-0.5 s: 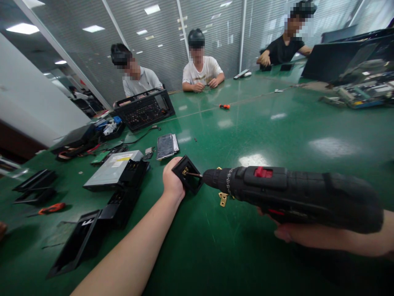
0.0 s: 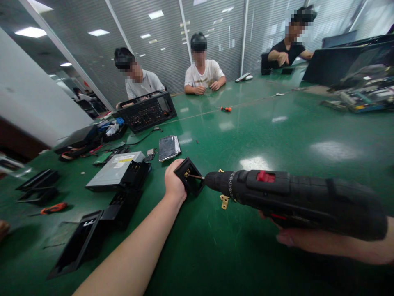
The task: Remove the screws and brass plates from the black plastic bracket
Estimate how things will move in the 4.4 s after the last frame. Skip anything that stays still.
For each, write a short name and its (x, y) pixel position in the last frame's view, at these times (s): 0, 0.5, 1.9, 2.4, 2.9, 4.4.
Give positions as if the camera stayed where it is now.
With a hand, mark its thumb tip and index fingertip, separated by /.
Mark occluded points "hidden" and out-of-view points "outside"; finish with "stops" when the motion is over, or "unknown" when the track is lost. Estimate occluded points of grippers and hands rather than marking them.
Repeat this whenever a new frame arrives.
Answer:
right hand: (282, 232)/(266, 193) (278, 237)/(265, 206) (278, 234)/(265, 195) (283, 233)/(266, 189) (286, 234)/(267, 200) (284, 234)/(265, 198)

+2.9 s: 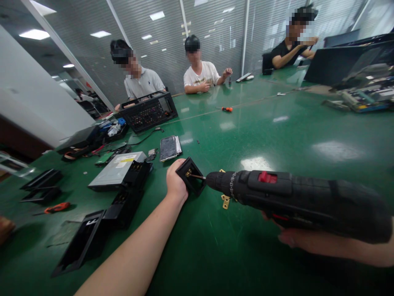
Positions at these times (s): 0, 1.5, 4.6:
right hand: (288, 236)/(268, 201) (286, 235)/(265, 199) (279, 239)/(253, 215)

